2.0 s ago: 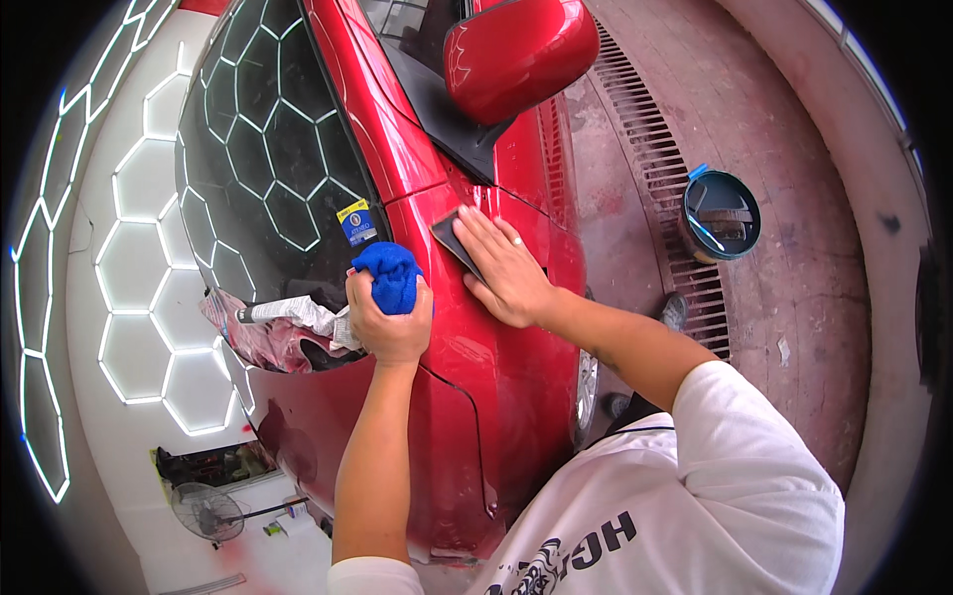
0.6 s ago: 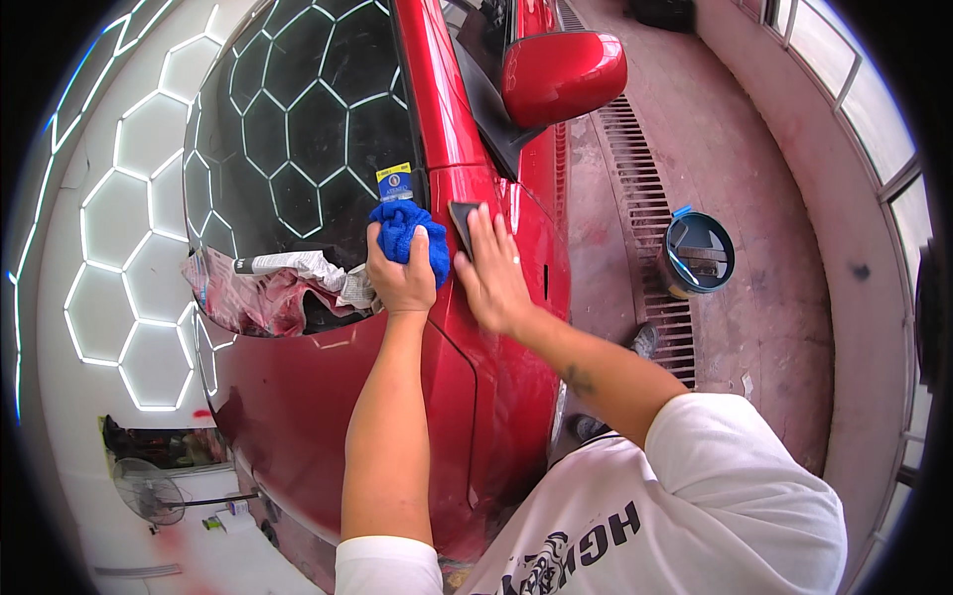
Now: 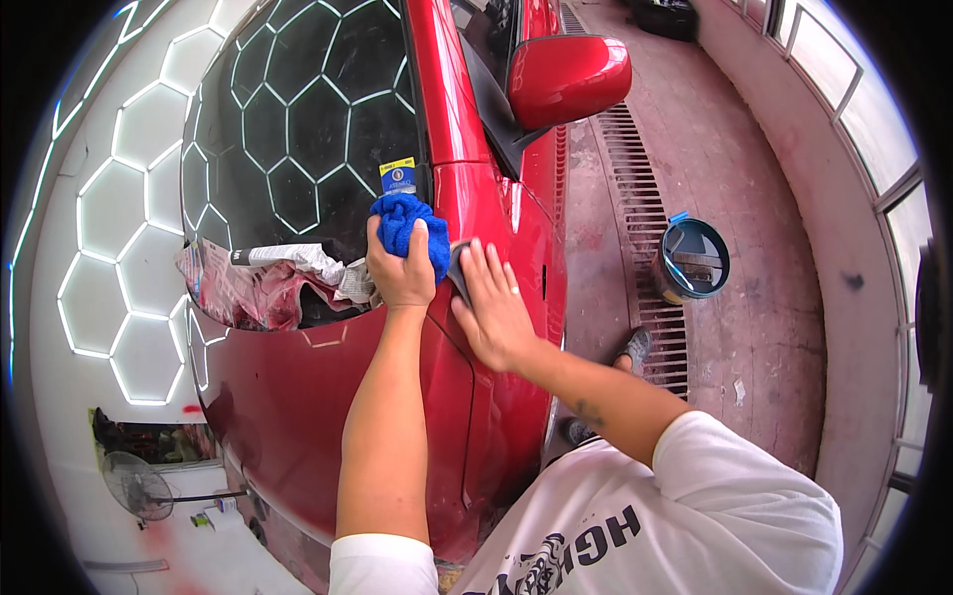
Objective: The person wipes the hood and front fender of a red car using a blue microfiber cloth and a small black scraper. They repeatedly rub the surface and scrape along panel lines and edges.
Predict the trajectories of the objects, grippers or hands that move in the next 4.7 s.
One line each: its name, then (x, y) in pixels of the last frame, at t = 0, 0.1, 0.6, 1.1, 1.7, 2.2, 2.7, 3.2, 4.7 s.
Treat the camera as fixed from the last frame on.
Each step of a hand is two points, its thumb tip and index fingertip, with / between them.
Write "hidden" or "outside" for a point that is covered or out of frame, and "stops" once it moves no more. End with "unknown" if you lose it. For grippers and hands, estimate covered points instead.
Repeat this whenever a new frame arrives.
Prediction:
blue microfiber cloth: (410, 232) (413, 229) (415, 229) (415, 229) (418, 232) (422, 226) (420, 228) (421, 227) (438, 221)
small black scraper pad: (463, 266) (467, 198) (472, 195) (447, 212) (452, 227) (473, 185) (455, 190) (501, 186) (514, 194)
left hand: (418, 219)/(396, 213) (422, 217)/(399, 210) (425, 222)/(402, 212) (428, 223)/(401, 214) (431, 224)/(402, 214) (436, 224)/(406, 210) (437, 226)/(405, 212) (441, 224)/(407, 211) (460, 231)/(428, 206)
right hand: (456, 303)/(471, 250) (462, 225)/(483, 184) (471, 232)/(485, 182) (463, 255)/(459, 193) (465, 270)/(461, 209) (482, 230)/(483, 172) (479, 235)/(470, 173) (514, 219)/(512, 170) (511, 211)/(514, 192)

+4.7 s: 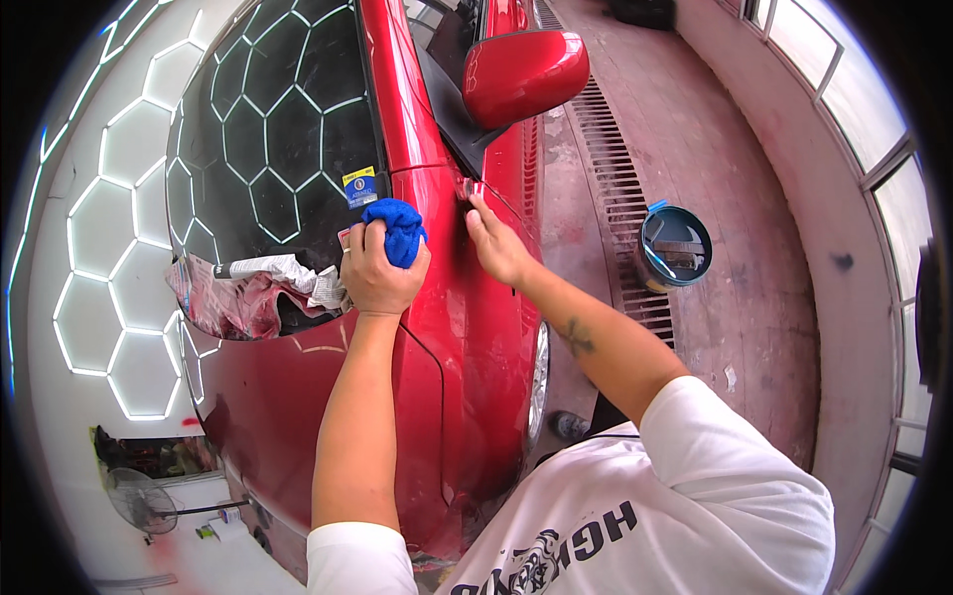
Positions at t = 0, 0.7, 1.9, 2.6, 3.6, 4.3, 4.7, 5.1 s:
blue microfiber cloth: (395, 232) (415, 190) (374, 323) (373, 330) (371, 332) (374, 331) (369, 319) (379, 346)
small black scraper pad: (471, 198) (651, 310) (447, 304) (456, 270) (459, 210) (469, 346) (635, 320) (679, 341)
left hand: (417, 240)/(384, 219) (445, 202)/(421, 188) (394, 320)/(363, 314) (394, 328)/(360, 320) (390, 330)/(356, 322) (395, 328)/(360, 320) (396, 319)/(359, 311) (401, 380)/(350, 305)
right hand: (468, 215)/(472, 196) (660, 292)/(652, 283) (435, 341)/(448, 296) (441, 303)/(456, 263) (453, 247)/(455, 205) (481, 384)/(463, 352) (651, 313)/(656, 306) (676, 341)/(683, 344)

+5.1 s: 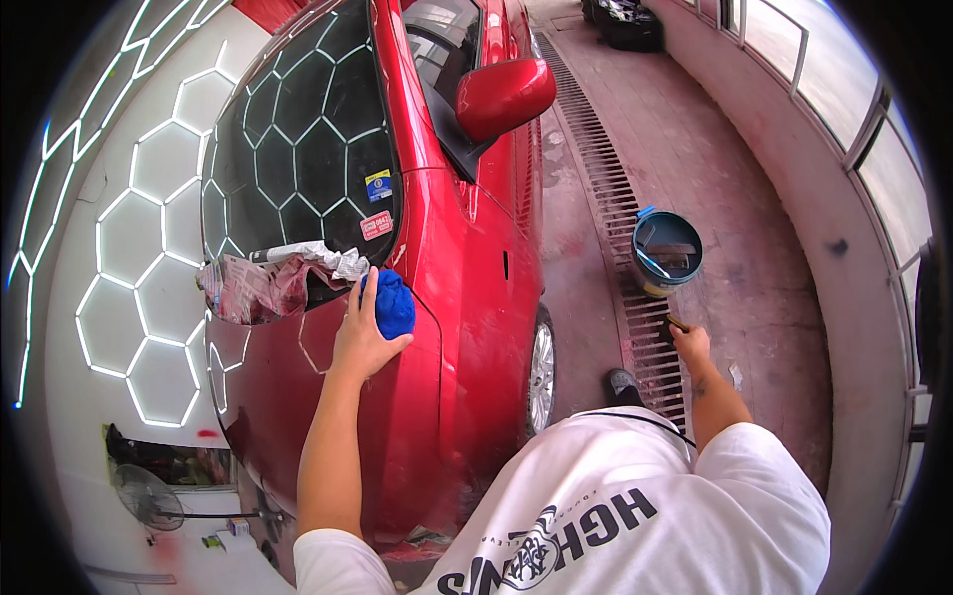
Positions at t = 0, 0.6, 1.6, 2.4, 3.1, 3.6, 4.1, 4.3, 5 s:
blue microfiber cloth: (392, 303) (403, 293) (384, 270) (389, 260) stops
small black scraper pad: (675, 327) (685, 321) (455, 305) (440, 281) (445, 286) (428, 253) (443, 242) (440, 287) (434, 255)
left hand: (409, 337)/(371, 266) (441, 303)/(388, 286) (406, 275)/(370, 265) (410, 269)/(375, 256) stops
right hand: (670, 326)/(679, 331) (687, 328)/(688, 319) (458, 346)/(444, 315) (448, 326)/(431, 294) (457, 336)/(438, 303) (430, 289)/(425, 253) (435, 278)/(443, 242) (426, 330)/(431, 291) (423, 295)/(433, 259)

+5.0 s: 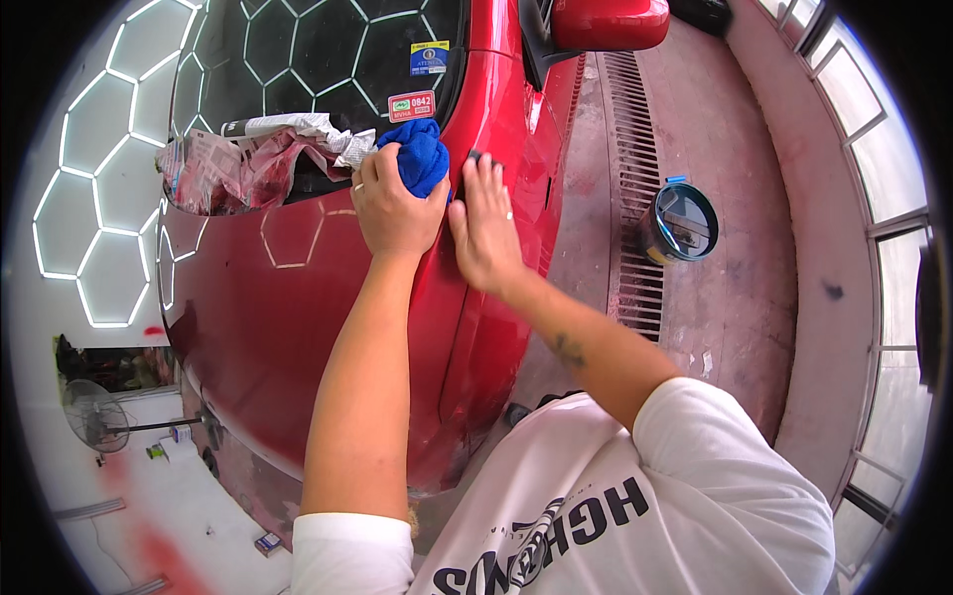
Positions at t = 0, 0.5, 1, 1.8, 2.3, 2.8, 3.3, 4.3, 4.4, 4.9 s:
blue microfiber cloth: (417, 156) (413, 157) (413, 159) (413, 156) (410, 160) (406, 165) (396, 180) (397, 178) (398, 178) (404, 173)
small black scraper pad: (476, 162) (469, 190) (481, 182) (491, 234) (506, 173) (515, 118) (507, 128) (493, 93) (495, 76) (481, 109)
left hand: (438, 173)/(399, 146) (435, 174)/(395, 147) (436, 175)/(396, 148) (435, 174)/(394, 150) (433, 176)/(391, 150) (429, 178)/(388, 153) (419, 192)/(376, 167) (420, 190)/(377, 163) (422, 189)/(379, 162) (428, 186)/(387, 160)
right hand: (451, 209)/(473, 166) (446, 226)/(461, 179) (465, 227)/(479, 181) (471, 284)/(482, 236) (482, 207)/(505, 172) (495, 160)/(512, 121) (501, 174)/(506, 129) (482, 137)/(491, 94) (483, 119)/(491, 81) (480, 158)/(480, 111)

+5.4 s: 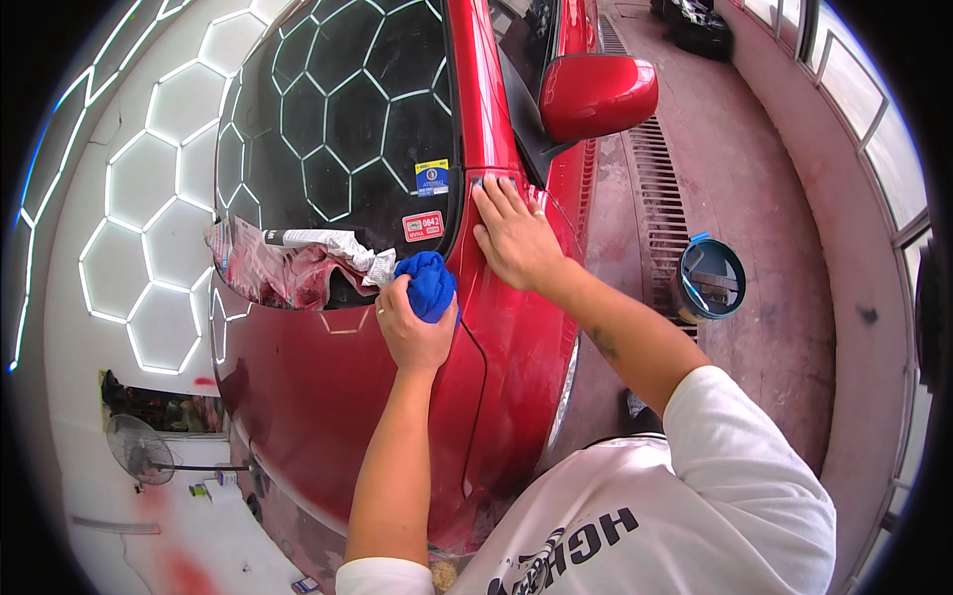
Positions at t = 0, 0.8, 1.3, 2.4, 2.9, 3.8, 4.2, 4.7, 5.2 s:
blue microfiber cloth: (427, 286) (483, 257) (469, 136) (446, 267) (453, 262) stops
small black scraper pad: (482, 184) (676, 323) (685, 343) (480, 243) (488, 190) (471, 217) (466, 198) (465, 230) (465, 200)
left hand: (448, 296)/(410, 276) (495, 278)/(501, 250) (482, 148)/(469, 128) (461, 279)/(438, 257) (467, 275)/(445, 252) stops
right hand: (479, 230)/(483, 188) (689, 317)/(695, 304) (696, 343)/(699, 339) (485, 279)/(492, 223) (494, 226)/(502, 176) (486, 250)/(488, 197) (485, 230)/(480, 179) (492, 256)/(476, 210) (484, 228)/(481, 178)

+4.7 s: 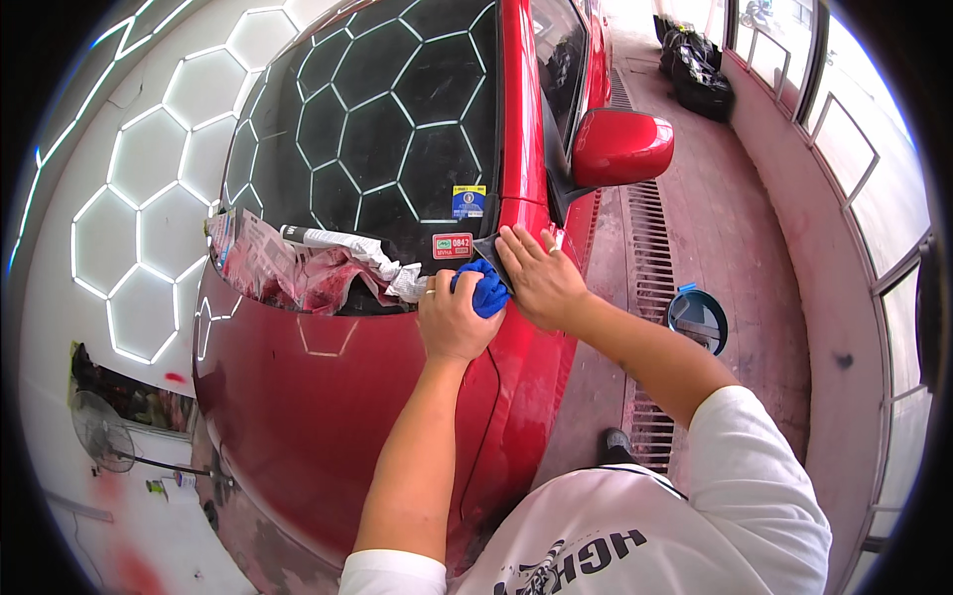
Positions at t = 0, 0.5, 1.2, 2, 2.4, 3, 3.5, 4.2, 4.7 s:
blue microfiber cloth: (481, 287) (484, 286) (480, 286) (472, 291) (471, 289) (463, 294) (461, 296) (478, 272) (486, 272)
small black scraper pad: (491, 256) (496, 228) (496, 245) (496, 264) (513, 255) (528, 264) (519, 331) (505, 424) (556, 419)
left hand: (496, 299)/(478, 280) (495, 300)/(481, 275) (491, 300)/(477, 275) (482, 305)/(469, 277) (480, 307)/(467, 276) (472, 310)/(461, 278) (471, 314)/(459, 278) (490, 285)/(471, 258) (497, 284)/(475, 258)
right hand: (514, 283)/(504, 238) (510, 256)/(513, 209) unknown

